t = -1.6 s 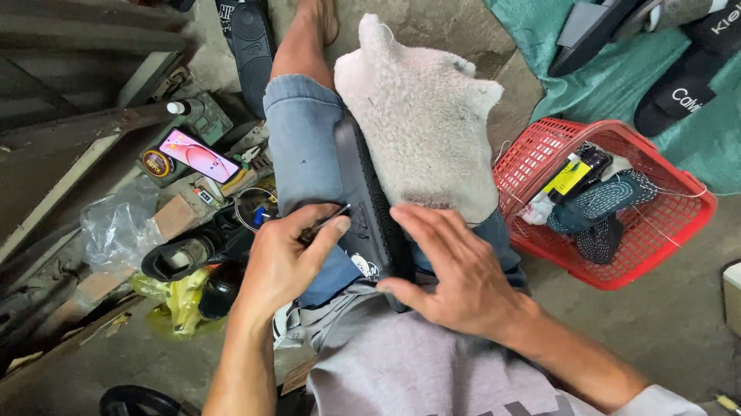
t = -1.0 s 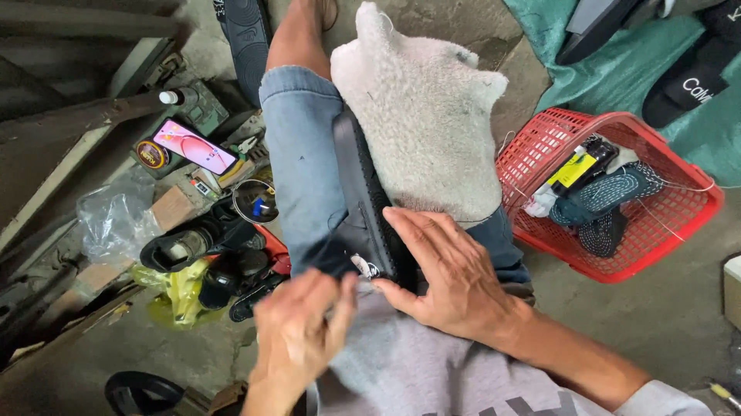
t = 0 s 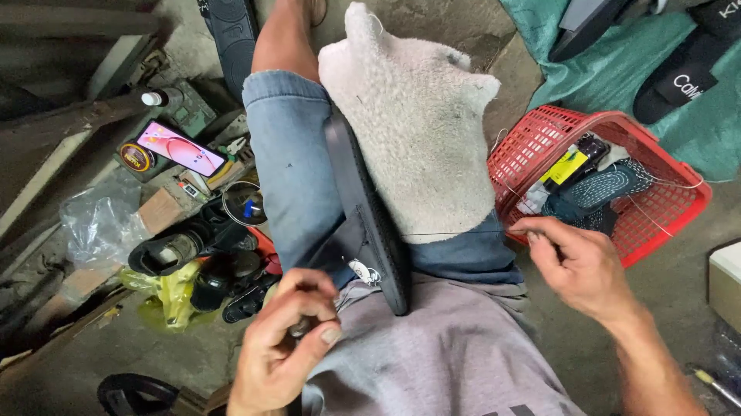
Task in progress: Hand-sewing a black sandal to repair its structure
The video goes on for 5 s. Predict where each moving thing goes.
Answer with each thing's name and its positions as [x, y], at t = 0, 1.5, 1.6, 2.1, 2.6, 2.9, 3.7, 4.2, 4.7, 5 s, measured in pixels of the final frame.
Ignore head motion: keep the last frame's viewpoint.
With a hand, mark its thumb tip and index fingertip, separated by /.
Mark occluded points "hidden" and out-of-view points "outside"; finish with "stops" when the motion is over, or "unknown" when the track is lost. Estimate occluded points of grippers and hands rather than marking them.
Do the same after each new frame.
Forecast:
metal stitching awl: [303, 327] [349, 286] [355, 276] [351, 271] [352, 270] [353, 270] [368, 251] hidden hidden hidden
left hand: [334, 329]/[334, 326] [335, 325]/[341, 280] [321, 318]/[347, 281] [315, 321]/[344, 277] [314, 321]/[343, 273] [317, 321]/[344, 275] [326, 308]/[362, 254] [327, 299]/[365, 246] [315, 291]/[361, 256] [340, 267]/[378, 241]
right hand: [536, 240]/[516, 228] [370, 289]/[397, 232] [369, 289]/[399, 234] [373, 284]/[399, 233] [372, 284]/[398, 233] [371, 283]/[400, 234] [372, 277]/[396, 230] [375, 278]/[396, 232] [375, 290]/[394, 237] [380, 282]/[404, 231]

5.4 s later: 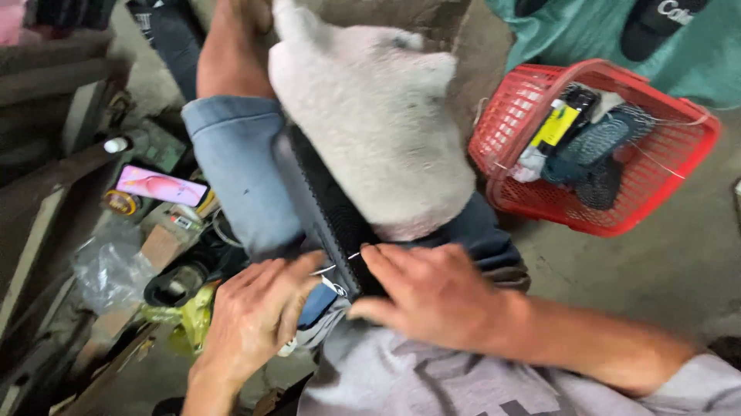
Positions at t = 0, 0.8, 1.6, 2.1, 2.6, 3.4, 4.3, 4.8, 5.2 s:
black slide sandal with white cartoon print: [329, 216] [338, 230] [339, 226] [335, 229] [339, 230] [333, 227] [342, 229] [345, 236] [345, 236]
metal stitching awl: [324, 269] [322, 276] [328, 272] [253, 335] [271, 310] [317, 363] [320, 326] [319, 370] [302, 354]
black sewing thread: hidden [377, 265] hidden hidden [405, 283] [333, 322] [353, 320] [362, 319] hidden
left hand: [305, 283]/[319, 258] [333, 294]/[312, 285] [350, 283]/[310, 288] [288, 334]/[239, 353] [292, 304]/[293, 318] [332, 351]/[324, 359] [351, 309]/[349, 315] [357, 359]/[331, 380] [333, 337]/[312, 363]
right hand: [347, 313]/[365, 246] [387, 273]/[381, 268] [421, 267]/[341, 259] [389, 272]/[337, 255] [451, 288]/[425, 281] [371, 315]/[358, 244] [393, 308]/[377, 236] [505, 214]/[505, 223] [502, 231]/[508, 240]

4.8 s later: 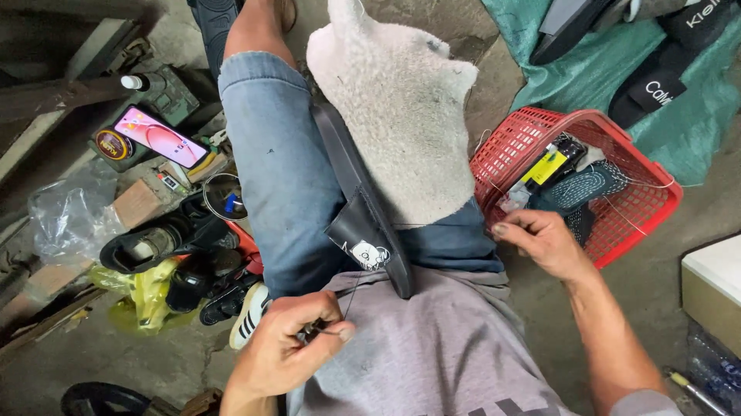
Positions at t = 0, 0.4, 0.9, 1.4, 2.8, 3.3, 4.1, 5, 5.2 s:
metal stitching awl: [310, 330] [289, 318] [340, 264] [341, 266] hidden hidden [334, 252] [337, 246] [340, 246]
black sewing thread: [351, 298] hidden hidden hidden hidden hidden [425, 160] [454, 193] [456, 188]
left hand: [351, 325]/[321, 342] [324, 306]/[298, 328] [304, 312]/[329, 270] [297, 312]/[330, 271] [316, 291]/[350, 249] [335, 272]/[367, 237] [301, 256]/[329, 247] [321, 258]/[326, 245] [324, 253]/[326, 248]
right hand: [497, 228]/[496, 237] [493, 242]/[497, 253] [361, 278]/[392, 229] [355, 281]/[392, 235] [376, 279]/[392, 234] [371, 281]/[391, 231] [512, 174]/[530, 158] [394, 243]/[380, 226] [383, 249]/[372, 229]

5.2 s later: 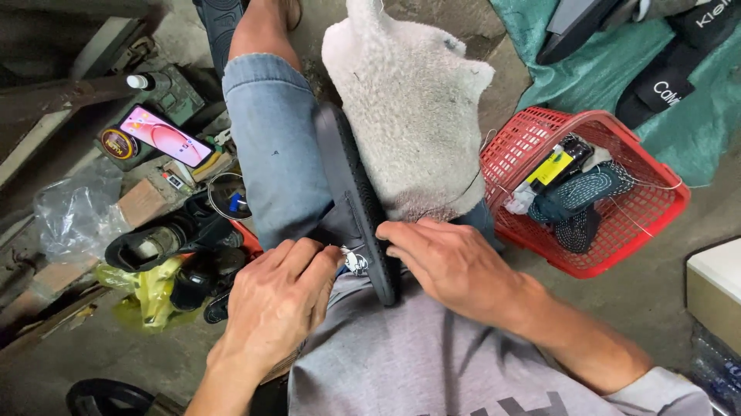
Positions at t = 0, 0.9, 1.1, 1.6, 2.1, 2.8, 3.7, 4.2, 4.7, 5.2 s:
metal stitching awl: [347, 252] [351, 251] [349, 252] [302, 275] [293, 281] [339, 266] [369, 326] [381, 309] [351, 286] [349, 277]
black sewing thread: [463, 194] [453, 200] [466, 188] [468, 183] [416, 272] [423, 221] [382, 301] hidden hidden hidden
left hand: [332, 258]/[333, 254] [362, 262]/[330, 274] [362, 261]/[321, 270] [350, 281]/[278, 299] [324, 286]/[299, 294] [334, 261]/[335, 260] [377, 326]/[377, 324] [371, 311]/[375, 303] [330, 335]/[342, 286] [300, 328]/[339, 283]
right hand: [390, 255]/[379, 235] [417, 253]/[406, 232] [425, 245]/[376, 229] [411, 236]/[369, 231] [455, 298]/[434, 275] [446, 235]/[444, 207] [527, 315]/[513, 333] [420, 279]/[401, 257] [366, 297]/[395, 233] [367, 293]/[397, 241]

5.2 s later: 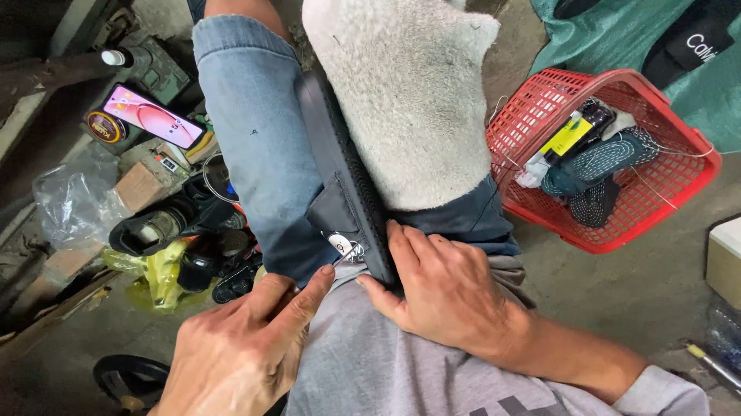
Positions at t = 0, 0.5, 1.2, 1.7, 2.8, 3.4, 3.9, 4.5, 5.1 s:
metal stitching awl: [339, 262] [350, 249] hidden hidden hidden [341, 232] [340, 222] [290, 238] [277, 246]
black sewing thread: hidden hidden hidden hidden hidden [479, 168] hidden hidden [418, 258]
left hand: [288, 318]/[327, 270] [306, 303]/[338, 255] [307, 289]/[354, 238] [314, 276]/[353, 239] [340, 250]/[370, 229] [350, 245]/[325, 238] [346, 243]/[323, 232] [334, 253]/[261, 264] [294, 249]/[293, 262]
right hand: [360, 279]/[391, 223] [363, 270]/[392, 225] [377, 264]/[393, 220] [379, 268]/[389, 222] [375, 268]/[394, 219] [395, 242]/[391, 195] [403, 235]/[388, 221] [384, 228]/[371, 192] [459, 269]/[436, 264]

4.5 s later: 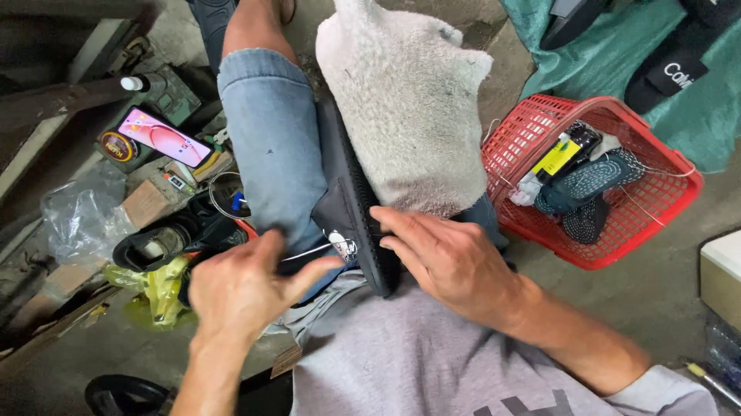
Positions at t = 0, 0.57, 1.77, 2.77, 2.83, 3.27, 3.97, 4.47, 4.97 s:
metal stitching awl: [296, 255] [285, 262] [339, 233] [334, 300] [344, 304] [399, 305] [360, 272] [359, 262] [355, 259]
black sewing thread: hidden [418, 274] hidden [419, 263] [427, 270] [447, 280] hidden hidden hidden
left hand: [339, 269]/[268, 280] [301, 265]/[300, 278] [322, 222]/[326, 215] [367, 304]/[368, 305] [376, 308]/[375, 313] [403, 317]/[393, 315] [313, 308]/[346, 271] [304, 322]/[347, 270] [308, 310]/[343, 265]
right hand: [386, 245]/[374, 212] [457, 284]/[435, 279] [373, 288]/[382, 219] [441, 266]/[448, 267] [457, 267]/[477, 281] [483, 293]/[518, 308] [376, 274]/[400, 244] stops

